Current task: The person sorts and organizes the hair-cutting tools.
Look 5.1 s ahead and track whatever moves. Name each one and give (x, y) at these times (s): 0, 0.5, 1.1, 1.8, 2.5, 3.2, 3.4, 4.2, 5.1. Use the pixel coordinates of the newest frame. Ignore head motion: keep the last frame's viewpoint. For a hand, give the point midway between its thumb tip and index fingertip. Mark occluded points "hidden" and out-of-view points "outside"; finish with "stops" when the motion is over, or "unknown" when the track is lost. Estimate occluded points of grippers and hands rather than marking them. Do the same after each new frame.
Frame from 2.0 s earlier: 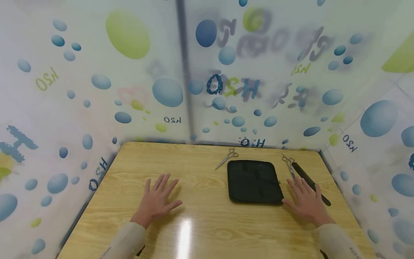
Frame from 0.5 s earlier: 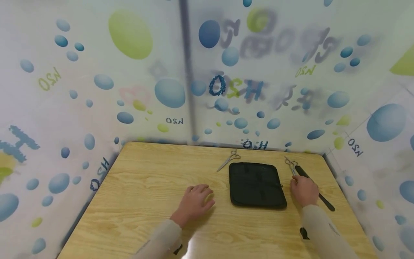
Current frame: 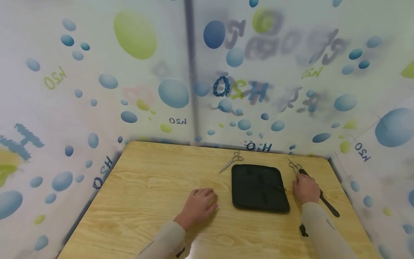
silver thinning shears: (297, 172) (296, 171) (293, 176) (292, 182) (293, 184) (289, 181) (284, 179) (251, 184) (240, 190)
left hand: (214, 200) (212, 203) (210, 203) (211, 203) (211, 202) (211, 200) (211, 201) (223, 194) (234, 190)
right hand: (293, 177) (291, 177) (291, 181) (291, 188) (292, 190) (287, 188) (283, 184) (251, 186) (241, 193)

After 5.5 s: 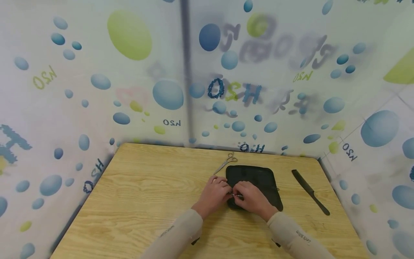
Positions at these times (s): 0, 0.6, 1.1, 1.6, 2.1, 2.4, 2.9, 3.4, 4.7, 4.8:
silver thinning shears: (232, 194) (229, 194) (227, 193) (226, 189) (223, 186) (222, 185) (220, 182) (216, 183) (223, 184) (223, 184)
black zippered tool case: (253, 187) (253, 187) (253, 187) (253, 187) (253, 188) (253, 188) (251, 193) (246, 202) stops
left hand: (228, 193) (227, 195) (225, 194) (221, 191) (217, 187) (216, 186) (214, 182) (210, 183) (218, 186) (218, 186)
right hand: (231, 196) (229, 196) (234, 194) (250, 185) (269, 185) (267, 191) (265, 198) (261, 205) stops

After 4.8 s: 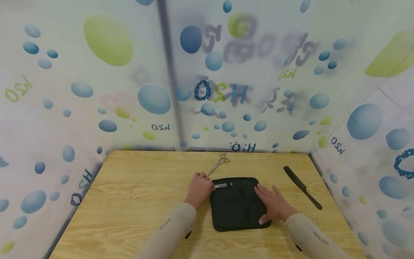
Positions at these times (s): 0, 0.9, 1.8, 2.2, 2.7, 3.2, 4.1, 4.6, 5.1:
silver thinning shears: (215, 186) (223, 185) stops

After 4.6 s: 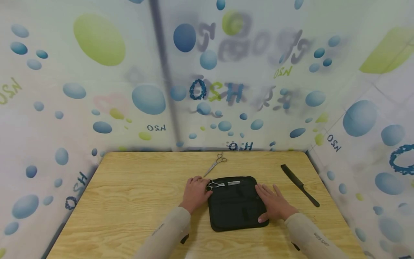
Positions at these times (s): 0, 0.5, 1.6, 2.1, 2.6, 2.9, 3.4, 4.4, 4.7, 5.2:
silver thinning shears: (221, 185) (221, 185) (225, 185) (227, 184) stops
left hand: (207, 186) (208, 188) (213, 189) (215, 188) stops

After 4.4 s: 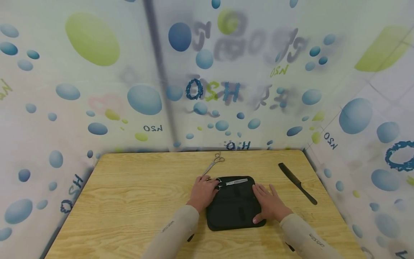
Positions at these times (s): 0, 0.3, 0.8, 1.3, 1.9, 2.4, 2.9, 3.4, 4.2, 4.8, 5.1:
silver hair-cutting scissors: (213, 163) (213, 163) (213, 163) (213, 163) (213, 163) (213, 163) (213, 163) (213, 163) (213, 165) (208, 173) (207, 175)
left hand: (215, 186) (215, 186) (214, 186) (206, 183) (197, 181) (201, 176) (205, 169) (210, 169) (207, 169) (202, 173) (200, 175)

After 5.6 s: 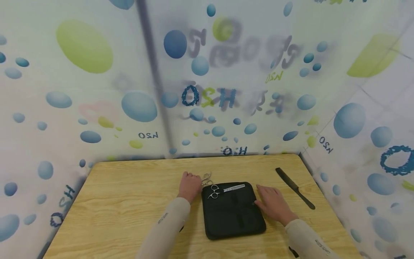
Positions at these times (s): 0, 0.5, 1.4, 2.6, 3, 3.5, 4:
silver hair-cutting scissors: (201, 182) (196, 180) (216, 187) (226, 195) (227, 198) (228, 199) (229, 201)
left hand: (193, 185) (186, 184) (207, 189) (217, 197) (218, 197) stops
right hand: (253, 193) (252, 193) (228, 187) (224, 197) (225, 198) stops

